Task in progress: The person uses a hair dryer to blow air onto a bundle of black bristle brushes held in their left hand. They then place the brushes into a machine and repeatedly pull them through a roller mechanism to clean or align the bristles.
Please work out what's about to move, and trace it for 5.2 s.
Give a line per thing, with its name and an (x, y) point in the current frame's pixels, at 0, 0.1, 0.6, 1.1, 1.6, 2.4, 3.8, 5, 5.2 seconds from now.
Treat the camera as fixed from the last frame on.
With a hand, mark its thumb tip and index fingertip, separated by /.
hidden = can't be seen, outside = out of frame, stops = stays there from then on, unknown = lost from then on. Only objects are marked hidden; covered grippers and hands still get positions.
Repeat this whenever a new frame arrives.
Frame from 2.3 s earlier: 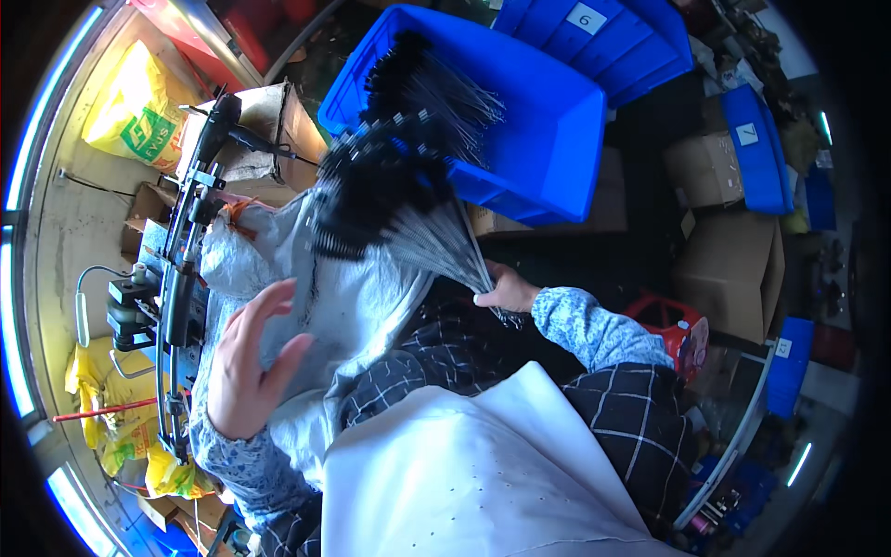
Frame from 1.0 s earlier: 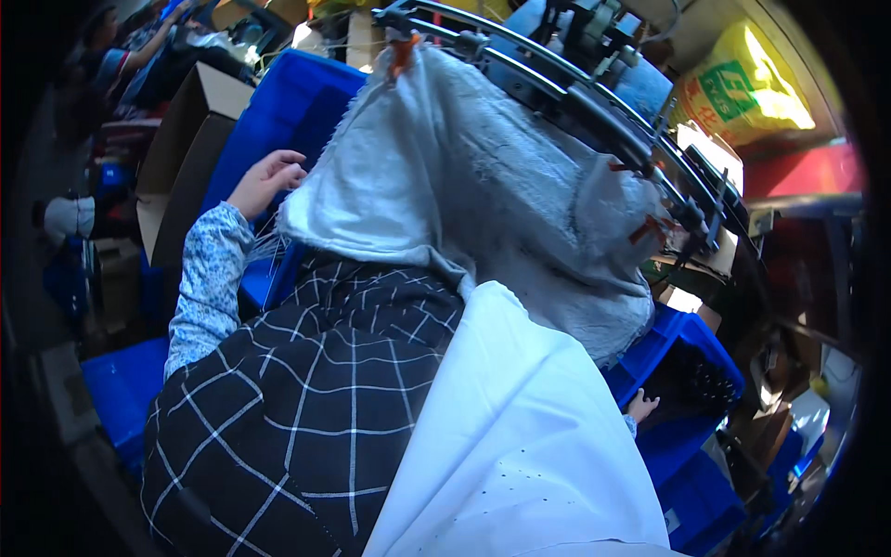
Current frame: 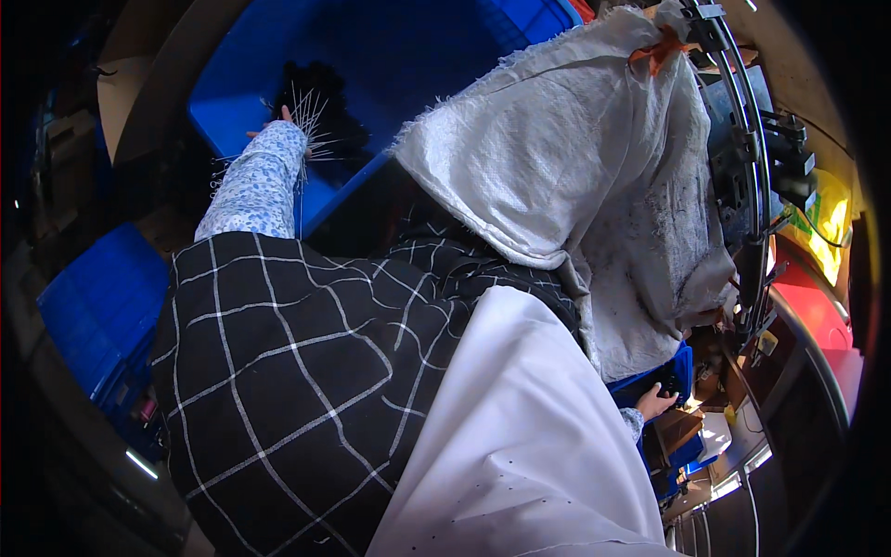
bundle of black bristle brushes: (312, 123) (307, 128) (321, 164) (313, 122) (347, 70) (190, 2) (537, 56) (523, 64) (517, 59)
black hair dryer: (748, 263) (748, 263) (748, 263) (748, 263) (748, 263) (704, 389) (720, 383) (724, 379) (727, 386)
left hand: (308, 156)/(283, 110) (294, 154)/(272, 121) (294, 172)/(281, 159) (283, 136)/(307, 152) (342, 84)/(350, 90) (244, 144)/outside (447, 205)/(461, 96) (413, 125)/(420, 99) (388, 114)/(410, 96)
right hand: (660, 383)/(677, 392) (662, 377)/(679, 385) (645, 367)/(662, 369) (655, 359)/(668, 367) (704, 299)/(710, 302) (671, 397)/(672, 407) (667, 375)/(679, 377) (667, 372)/(679, 373) (666, 381)/(678, 379)

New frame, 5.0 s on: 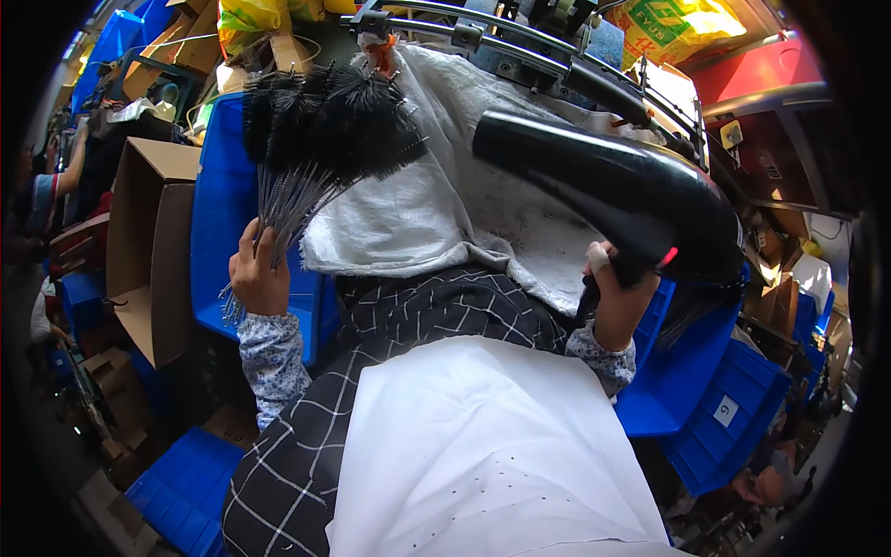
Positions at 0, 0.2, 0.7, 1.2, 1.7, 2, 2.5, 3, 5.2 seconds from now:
bundle of black bristle brushes: (306, 164) (302, 165) (306, 187) (325, 190) (330, 188) (332, 196) (317, 216) (327, 175) (282, 164)
black hair dryer: (633, 195) (642, 197) (648, 196) (626, 205) (617, 191) (609, 195) (616, 207) (631, 174) (601, 144)
left hand: (281, 239)/(268, 224) (265, 242)/(262, 226) (233, 223)/(239, 209) (236, 208)/(254, 195) (250, 189)/(280, 179) (253, 194)/(279, 187) (232, 196)/(237, 228) (232, 214)/(238, 193) (304, 268)/(314, 238)
right hand: (593, 252)/(605, 243) (599, 260)/(610, 247) (614, 259)/(623, 251) (603, 264)/(614, 251) (589, 254)/(602, 242) (591, 251)/(605, 243) (593, 266)/(613, 245) (602, 238)/(616, 228) (579, 215)/(585, 212)

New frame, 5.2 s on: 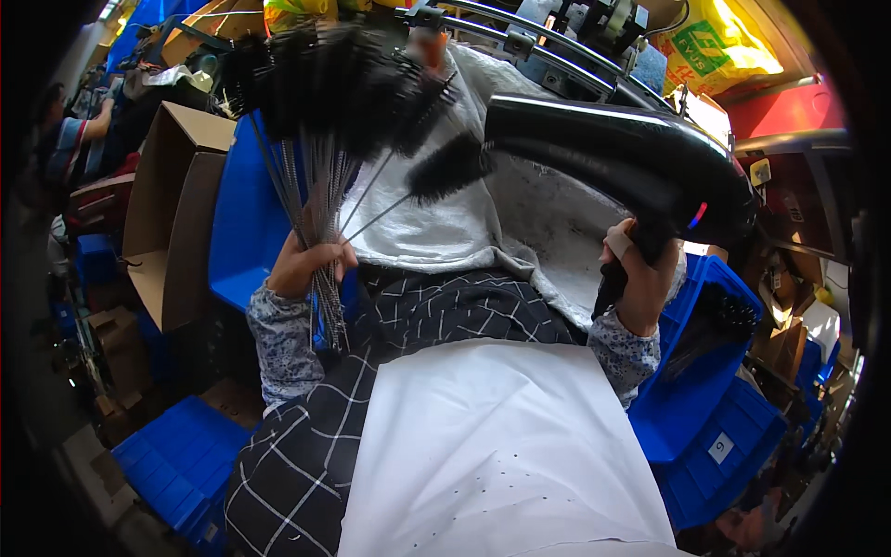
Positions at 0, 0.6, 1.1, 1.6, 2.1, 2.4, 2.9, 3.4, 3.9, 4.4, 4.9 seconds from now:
bundle of black bristle brushes: (323, 146) (325, 144) (334, 184) (345, 205) (380, 188) (325, 118) (343, 126) (352, 98) (363, 184) (374, 186) (383, 182)
black hair dryer: (643, 164) (644, 164) (682, 198) (664, 183) (650, 167) (667, 165) (672, 161) (719, 198) (769, 266) (757, 248) (696, 145)
left hand: (334, 252)/(347, 224) (363, 246)/(359, 213) (292, 203)/(275, 182) (288, 196)/(264, 173) (303, 198)/(322, 181) (305, 200)/(297, 164) (342, 237)/(364, 176) (369, 201)/(396, 174) (417, 174)/(429, 167) (424, 179)/(433, 173) (446, 171)/(472, 185)
right hand: (612, 231)/(619, 229) (613, 242)/(625, 226) (651, 258)/(661, 243) (635, 257)/(641, 251) (634, 223)/(643, 217) (638, 231)/(649, 227) (636, 231)/(649, 217) (695, 259)/(709, 238) (752, 267)/(752, 270) (741, 251)/(737, 252) (699, 165)/(706, 176)

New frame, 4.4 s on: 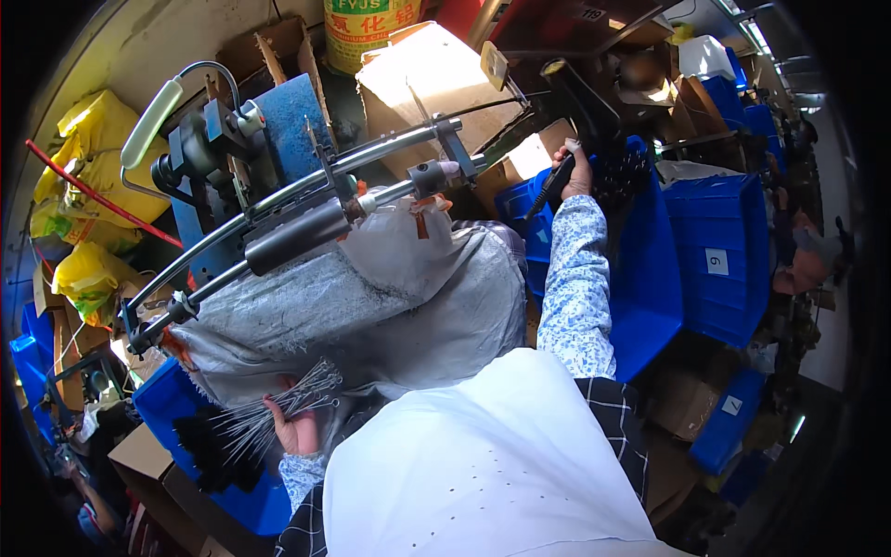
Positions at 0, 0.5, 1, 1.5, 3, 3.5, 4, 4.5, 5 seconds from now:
black hair dryer: (585, 109) (446, 72) (378, 120) stops
black bristle brush with wire handle: hidden hidden hidden hidden (299, 113) (294, 115) (297, 91) (295, 106) (268, 116)
black bristle brush with wire handle: hidden hidden hidden hidden hidden hidden (159, 474) (147, 480) (145, 486)
sliding machine carriage with black cylinder: (298, 235) (298, 235) (298, 235) (298, 235) (298, 235) (298, 235) (298, 235) (293, 234) (272, 242)
left hand: (265, 403)/(266, 390) (267, 392)/(292, 374) (286, 424)/(318, 406) (201, 428)/(217, 417) (180, 420)/(183, 425) (172, 428)/(177, 431) (129, 496)/(124, 479) (118, 497)/(116, 482) (116, 501)/(116, 487)
right hand: (567, 139)/(565, 143) (458, 98)/(477, 95) (451, 211)/(472, 189) (273, 395)/(263, 379) (289, 135)/(280, 121) (288, 138)/(278, 124) (294, 124)/(275, 110) (316, 141)/(318, 106) (288, 153)/(289, 120)

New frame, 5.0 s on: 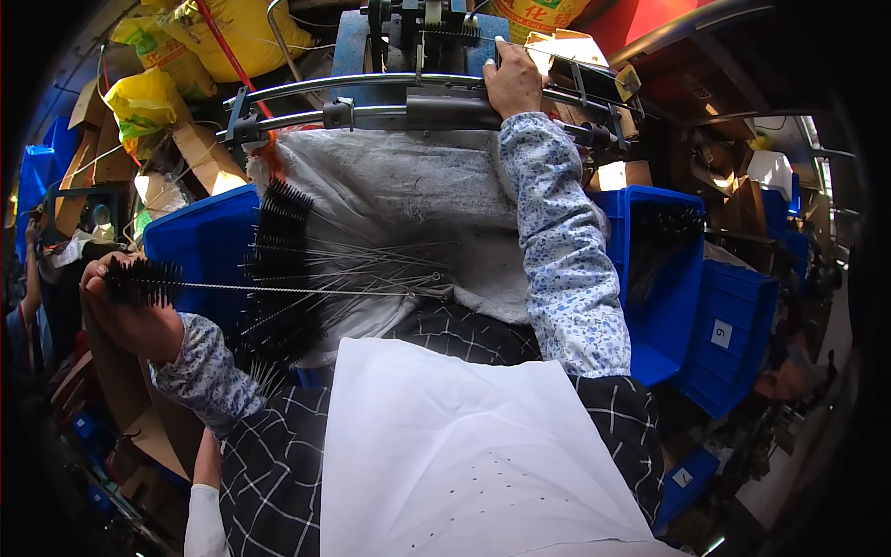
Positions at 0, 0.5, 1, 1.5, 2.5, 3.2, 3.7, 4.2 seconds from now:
black bristle brush with wire handle: (459, 29) (412, 27) (500, 36) (538, 139) (462, 243) stops
black bristle brush with wire handle: (148, 283) (156, 273) (146, 265) (241, 201) (483, 43) (491, 36) (456, 33) (413, 30)
black bristle brush with wire handle: hidden hidden hidden hidden hidden (141, 219) (95, 291) (139, 251)
sliding machine carriage with black cylinder: (452, 111) (401, 111) (500, 108) (487, 115) (487, 115) (489, 114) (450, 110) (397, 113)
left hand: (92, 284)/(104, 267) (97, 278)/(108, 256) (112, 263)/(103, 254) (176, 199)/(189, 178) (252, 230)/(244, 237) (91, 221)/(99, 205) (57, 301)/(60, 280) (91, 247)/(92, 233)
right hand: (488, 60)/(500, 40) (440, 58)/(452, 35) (527, 56)/(533, 45) (590, 153)/(579, 131) (496, 51)/(492, 37) (523, 69)/(536, 46) (490, 59)/(498, 41) (446, 53)/(450, 41)

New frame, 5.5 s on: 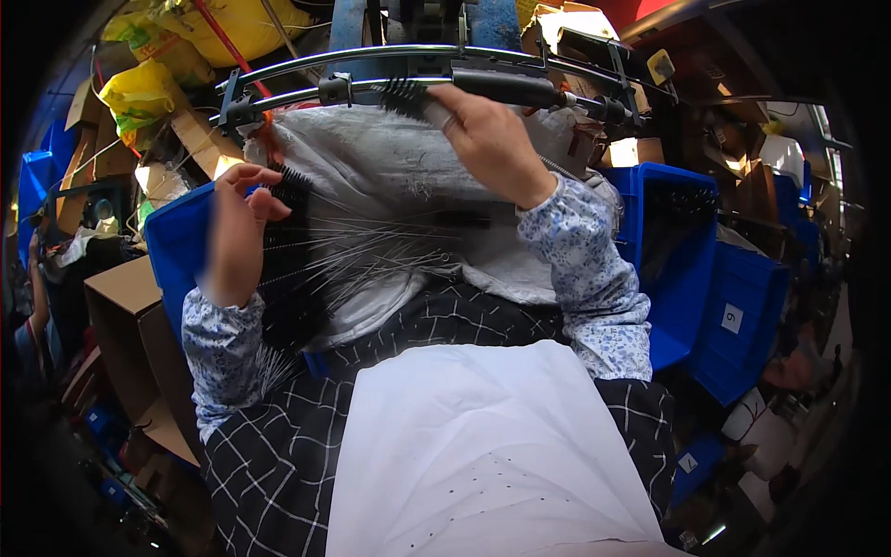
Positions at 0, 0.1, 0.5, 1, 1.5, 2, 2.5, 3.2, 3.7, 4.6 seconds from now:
black bristle brush with wire handle: (408, 97) (493, 25) (485, 13) (494, 9) (466, 5) (412, 3) (490, 6) hidden hidden hidden
black bristle brush with wire handle: hidden hidden hidden (216, 229) (96, 286) (126, 265) (164, 215) (376, 157) (486, 16) (492, 8)
sliding machine carriage with black cylinder: (504, 86) (504, 86) (504, 86) (504, 86) (464, 84) (399, 86) (493, 84) stops
left hand: (265, 190)/(271, 175) (232, 223)/(227, 213) (246, 255)/(244, 257) (175, 231)/(184, 221) (63, 299)/(64, 273) (85, 275)/(82, 257) (115, 223)/(119, 204) (310, 141)/(327, 132) (257, 227)/(252, 230) (111, 217)/(116, 203)
right hand: (444, 109)/(438, 96) (502, 42)/(501, 29) (507, 24)/(503, 10) (520, 27)/(524, 5) (501, 33)/(514, 11) (449, 29)/(459, 8) (528, 29)/(537, 14) (419, 182)/(410, 169) (503, 26)/(505, 13) (523, 36)/(537, 13)

